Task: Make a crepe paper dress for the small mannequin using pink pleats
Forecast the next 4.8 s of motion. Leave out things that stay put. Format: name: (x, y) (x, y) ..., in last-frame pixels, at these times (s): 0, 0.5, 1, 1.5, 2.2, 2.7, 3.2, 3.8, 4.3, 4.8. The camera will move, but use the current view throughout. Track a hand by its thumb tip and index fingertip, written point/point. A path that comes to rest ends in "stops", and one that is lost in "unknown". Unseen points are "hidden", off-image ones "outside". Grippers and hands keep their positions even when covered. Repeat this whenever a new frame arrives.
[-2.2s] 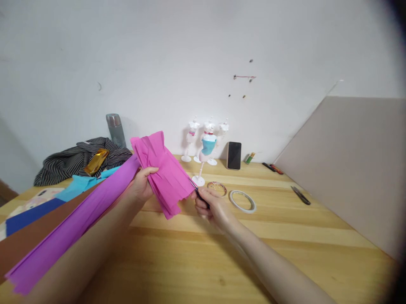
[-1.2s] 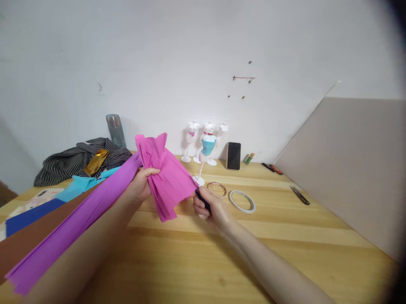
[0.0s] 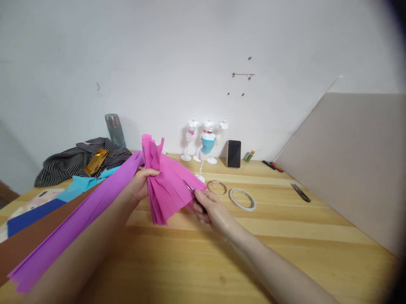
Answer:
large pink crepe paper sheet: (167, 181) (167, 182) (167, 182) (167, 181) (167, 183) (172, 186) (173, 186) (171, 185) (176, 190) (175, 193)
left hand: (159, 173)/(163, 166) (160, 174)/(164, 166) (159, 174)/(165, 167) (160, 174)/(164, 166) (160, 175)/(166, 168) (165, 178)/(169, 170) (165, 179)/(169, 171) (164, 177)/(169, 169) (167, 182)/(172, 176) (168, 184)/(174, 178)

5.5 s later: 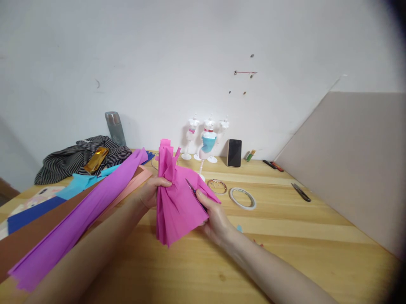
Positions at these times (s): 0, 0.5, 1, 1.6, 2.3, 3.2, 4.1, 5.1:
large pink crepe paper sheet: (178, 194) (178, 194) (173, 190) (168, 186) (174, 191) (180, 197) (181, 201) (180, 202)
blue thread snips: (198, 198) (199, 201) (197, 210) (200, 198) (197, 201) stops
right hand: (196, 189)/(200, 205) (195, 190)/(190, 196) (194, 196)/(193, 211) (200, 191)/(189, 202) (194, 190)/(186, 202) (197, 189)/(190, 201) stops

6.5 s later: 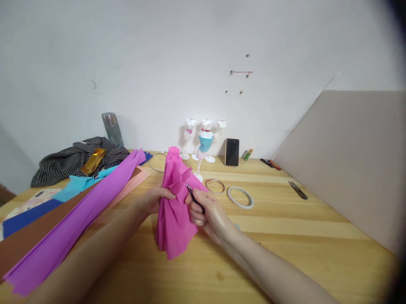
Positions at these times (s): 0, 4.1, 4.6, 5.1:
large pink crepe paper sheet: (176, 203) (93, 189) stops
small pink crepe paper piece: hidden (192, 205) (170, 178) hidden
blue thread snips: (195, 198) (198, 191) (214, 216) (224, 219)
left hand: (175, 199)/(186, 199) (173, 178)/(174, 173) (155, 163)/(154, 160) unknown
right hand: (192, 187)/(190, 202) (198, 187)/(202, 197) (207, 207)/(217, 209) (208, 173)/(196, 180)

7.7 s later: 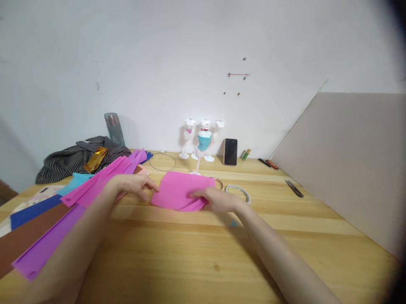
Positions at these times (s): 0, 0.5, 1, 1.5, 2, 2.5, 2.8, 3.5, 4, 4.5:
small pink crepe paper piece: (183, 191) (189, 198) (176, 198) (179, 188) (181, 175) (179, 182) (180, 181) (183, 174) (183, 169) (184, 169)
left hand: (146, 199)/(159, 192) (169, 217)/(175, 208) (154, 212)/(156, 208) unknown
right hand: (204, 208)/(188, 197) (206, 218)/(200, 218) (194, 201)/(192, 206) (201, 180)/(198, 181) (204, 171)/(206, 172) (209, 168)/(211, 170) (212, 167)/(213, 169) (215, 164)/(218, 166) (219, 161)/(221, 165) (219, 160)/(222, 163)

